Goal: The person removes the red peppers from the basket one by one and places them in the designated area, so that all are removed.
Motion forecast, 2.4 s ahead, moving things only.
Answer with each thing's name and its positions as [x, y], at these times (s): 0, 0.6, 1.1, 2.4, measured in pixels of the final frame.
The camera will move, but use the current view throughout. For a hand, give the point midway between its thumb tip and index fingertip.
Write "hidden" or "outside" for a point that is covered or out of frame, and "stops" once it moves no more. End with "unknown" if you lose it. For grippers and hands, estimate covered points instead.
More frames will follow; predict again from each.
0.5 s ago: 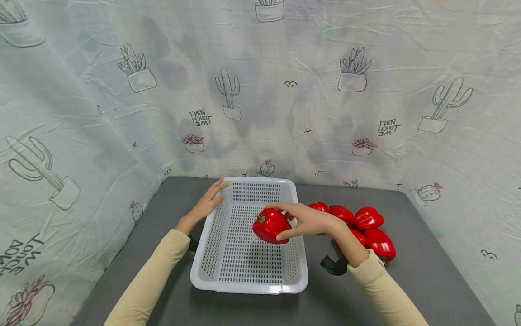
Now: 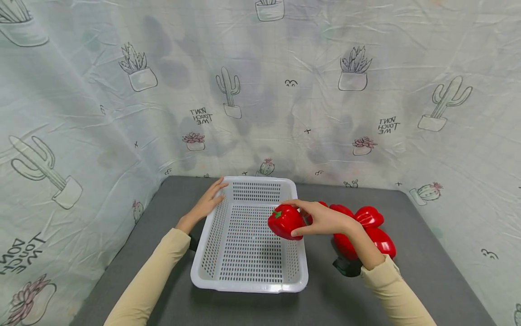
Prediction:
red bell pepper: [286, 222] [306, 221] [318, 224] [322, 240]
right hand: [285, 222] [306, 220] [318, 223] [320, 242]

